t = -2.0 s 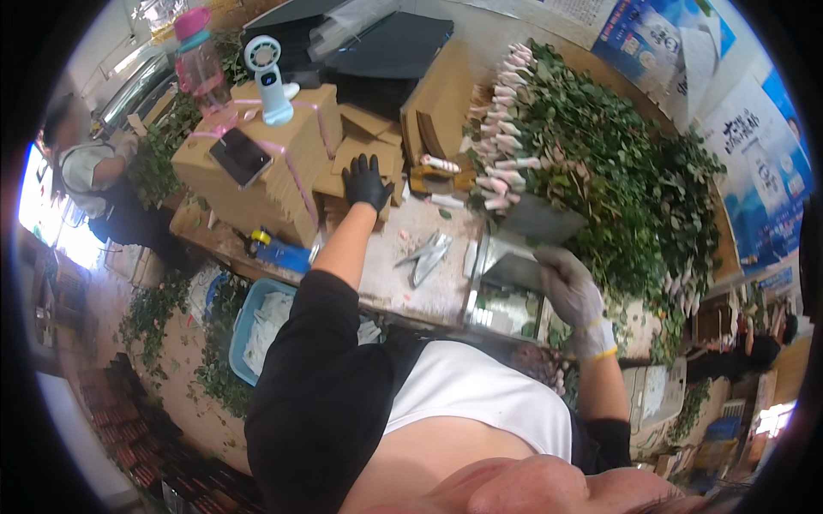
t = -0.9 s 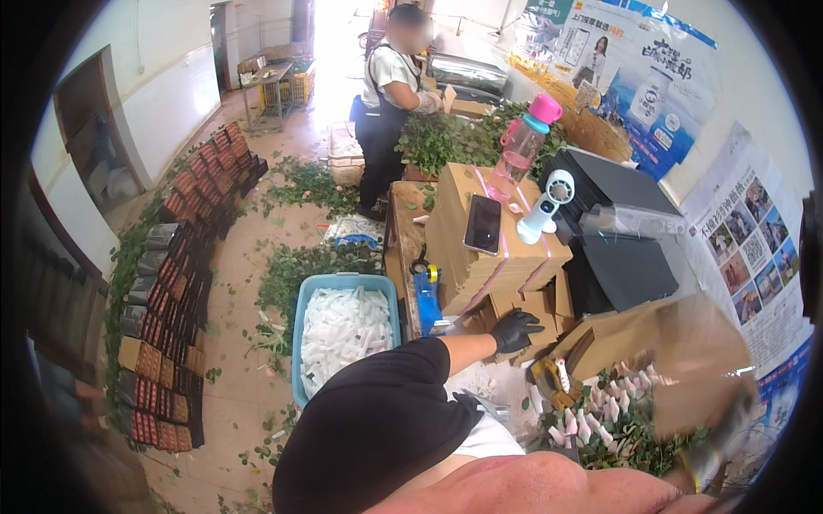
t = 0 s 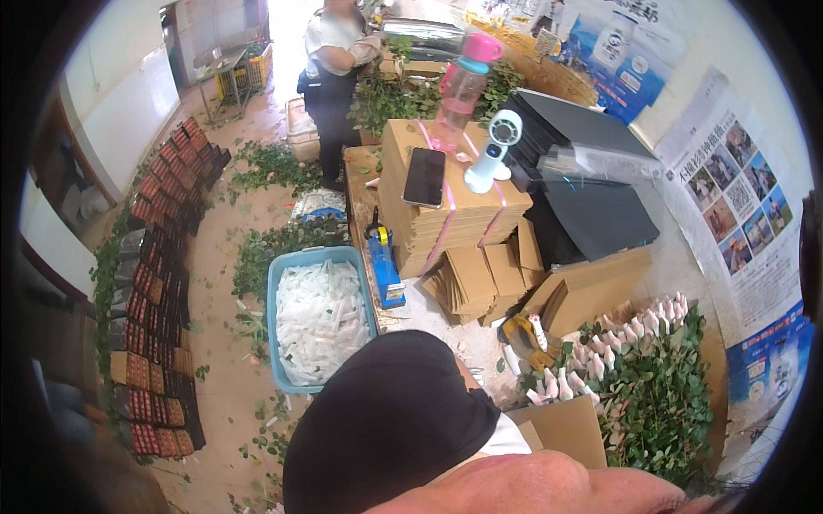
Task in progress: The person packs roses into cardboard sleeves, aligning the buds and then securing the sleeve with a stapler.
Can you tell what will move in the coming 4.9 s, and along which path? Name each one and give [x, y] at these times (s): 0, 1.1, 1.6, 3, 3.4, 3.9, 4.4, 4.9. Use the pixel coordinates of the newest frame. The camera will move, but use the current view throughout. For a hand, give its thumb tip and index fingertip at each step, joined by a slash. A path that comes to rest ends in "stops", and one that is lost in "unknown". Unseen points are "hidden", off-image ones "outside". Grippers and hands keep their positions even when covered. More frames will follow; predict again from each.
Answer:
corrugated cardboard sleeve: [561, 433] [530, 455] [511, 454] [525, 441] [530, 443] [528, 437] [523, 431] [526, 437]
small cardboard insert: hidden [492, 432] [481, 429] [483, 416] [487, 416] [484, 417] [485, 405] [487, 419]
left hand: [516, 467]/[537, 461] [470, 419]/[497, 418] [459, 429]/[499, 431] [457, 433]/[497, 432] [467, 424]/[484, 428] [469, 421]/[480, 425] [465, 418]/[476, 420] [461, 423]/[478, 426]
right hand: [553, 412]/[556, 405] [497, 452]/[499, 450] [488, 442]/[485, 447] [619, 449]/[626, 437] [574, 476]/[589, 459] [649, 449]/[670, 426] [629, 438]/[638, 428] [648, 414]/[652, 403]

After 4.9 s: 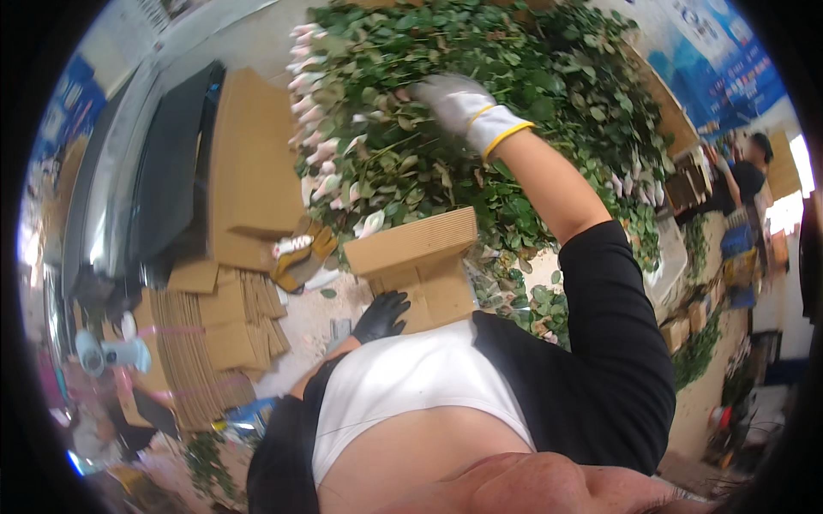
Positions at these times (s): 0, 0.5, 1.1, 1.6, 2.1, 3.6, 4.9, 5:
pink rose with leafy stem: hidden [364, 124] [675, 39] [446, 291] [408, 287] [445, 314] hidden hidden
left hand: [402, 324]/[407, 305] [409, 321]/[414, 302] [402, 316]/[406, 296] [402, 303]/[413, 281] [385, 293]/[391, 284] [405, 340]/[411, 321] [404, 315]/[406, 300] [407, 321]/[408, 301]
right hand: [425, 107]/[412, 98] [438, 114]/[433, 102] [644, 16]/outside [511, 253]/[502, 233] [471, 283]/[457, 274] [506, 176]/[498, 167] [532, 258]/[521, 242] [525, 260]/[513, 244]

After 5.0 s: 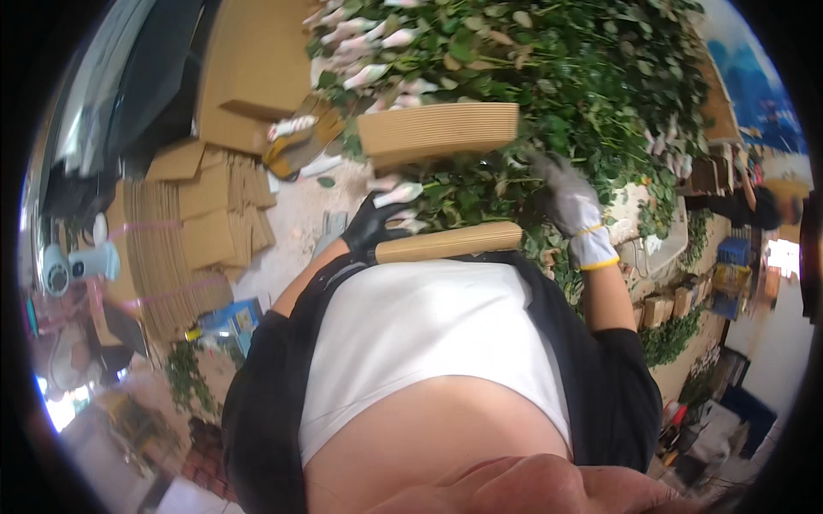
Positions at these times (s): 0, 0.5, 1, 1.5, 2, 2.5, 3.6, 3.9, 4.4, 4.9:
corrugated cardboard sleeve: [441, 170] [436, 162] [434, 160] [439, 157] [441, 160] [441, 155] [430, 170] [427, 161] [441, 159] [447, 167]
pink rose with leafy stem: [450, 190] [440, 191] [436, 187] [429, 184] [445, 187] hidden hidden hidden hidden hidden
pink rose with leafy stem: hidden hidden hidden hidden hidden [451, 50] [543, 113] [460, 189] [474, 197] [474, 197]
rose with leafy stem: hidden hidden hidden hidden hidden hidden hidden hidden [493, 72] [718, 390]
left hand: [409, 223]/[413, 202] [402, 230]/[412, 202] [407, 193]/[413, 187] [405, 225]/[403, 196] [403, 220]/[411, 191] [408, 219]/[418, 191] [415, 209]/[422, 183] [411, 204]/[420, 183] [413, 211]/[418, 185] [410, 211]/[419, 182]
right hand: [552, 180]/[543, 159] [453, 186]/[435, 176] [435, 183]/[423, 166] [438, 176]/[423, 164] [491, 197]/[501, 190] [487, 58]/[486, 51] [620, 132]/[618, 121] [471, 188]/[447, 165] [516, 70]/[511, 60] [695, 266]/[704, 266]

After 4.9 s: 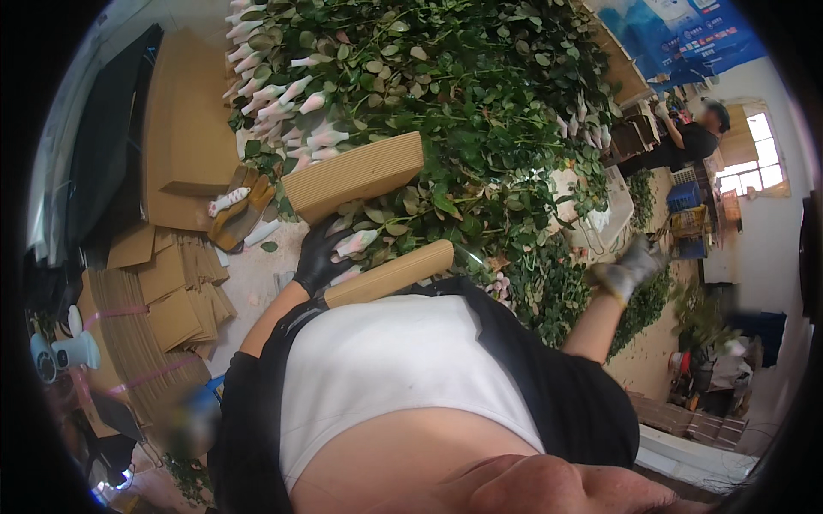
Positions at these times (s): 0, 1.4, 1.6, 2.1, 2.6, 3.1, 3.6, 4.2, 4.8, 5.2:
corrugated cardboard sleeve: [366, 206] [350, 199] stops
pink rose with leafy stem: [405, 229] [405, 229] [405, 229] [405, 229] [405, 229] [405, 229] [405, 229] [405, 229] [405, 229] [442, 170]
bunch of white bud nets: hidden [343, 245] [244, 299] hidden hidden hidden hidden hidden hidden hidden
left hand: [351, 257]/[352, 228] [322, 243]/[321, 241] [260, 297]/[252, 293] [353, 278]/[352, 272] [328, 249]/[315, 229] [368, 235]/[365, 222] [344, 257]/[340, 244] [347, 255]/[344, 242] [335, 285]/[327, 253] [349, 268]/[348, 254]
right hand: [638, 222]/[647, 219] [378, 254]/[350, 240] [376, 252]/[349, 241] [373, 237]/[353, 230] [345, 211]/[327, 203] [344, 211]/[325, 203] [346, 211]/[325, 201] [356, 218]/[333, 207] [385, 249]/[352, 236] [403, 165]/[388, 151]

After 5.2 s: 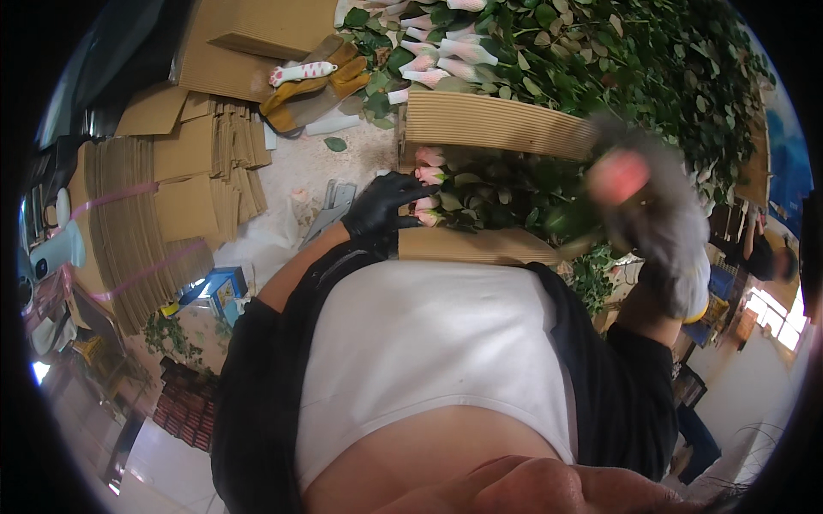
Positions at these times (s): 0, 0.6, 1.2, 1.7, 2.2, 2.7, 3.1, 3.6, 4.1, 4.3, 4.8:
pink rose with leafy stem: [611, 193] [536, 56] [536, 56] [536, 56] [556, 35] [454, 158] [443, 159] [439, 159] stops
left hand: [432, 212]/[436, 193] [429, 217]/[437, 193] [430, 201]/[438, 179] [433, 200]/[439, 183] [431, 180]/[444, 156] [431, 181]/[441, 161] [430, 194]/[433, 162] [430, 183]/[438, 156] [422, 202]/[430, 175] stops
right hand: [606, 186]/[593, 150] [466, 194]/[456, 180] [474, 177]/[471, 164] [503, 183]/[501, 162] [553, 39]/[559, 39] [466, 166]/[452, 150] [467, 162]/[446, 140] [480, 175]/[467, 153] [462, 174]/[458, 158] [457, 174]/[448, 164] [451, 213]/[446, 204]

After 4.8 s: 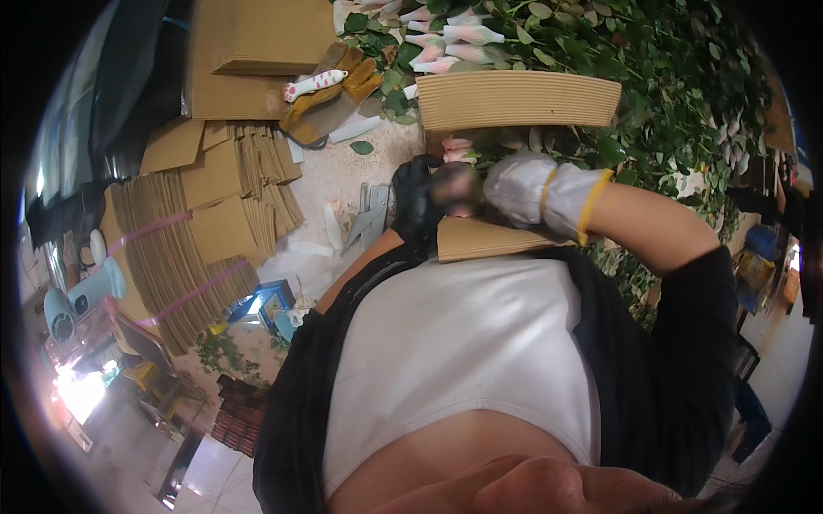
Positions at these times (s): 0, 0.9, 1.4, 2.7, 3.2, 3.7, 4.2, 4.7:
corrugated cardboard sleeve: [514, 135] [514, 135] [492, 161] [510, 212] [524, 188] [519, 176] [508, 232] [505, 241]
corrugated cardboard sleeve: hidden [257, 34] [257, 34] [519, 81] [492, 90] [517, 54] [503, 83] [489, 88]
small cardboard insert: hidden [172, 143] [172, 143] [172, 143] [172, 143] [134, 139] [490, 176] [480, 184]
left hand: [457, 198]/[460, 166] [457, 207]/[462, 169] [471, 194]/[480, 180] [451, 193]/[446, 179] [487, 202]/[497, 143] [493, 193]/[501, 135] [473, 191]/[480, 143] [452, 227]/[465, 192]
right hand: [488, 202]/[482, 193] [489, 157]/[482, 139] [487, 142]/[479, 114] [496, 190]/[466, 169] [410, 131]/[382, 99] [180, 128]/[169, 126] [506, 178]/[514, 180] [495, 192]/[517, 188]

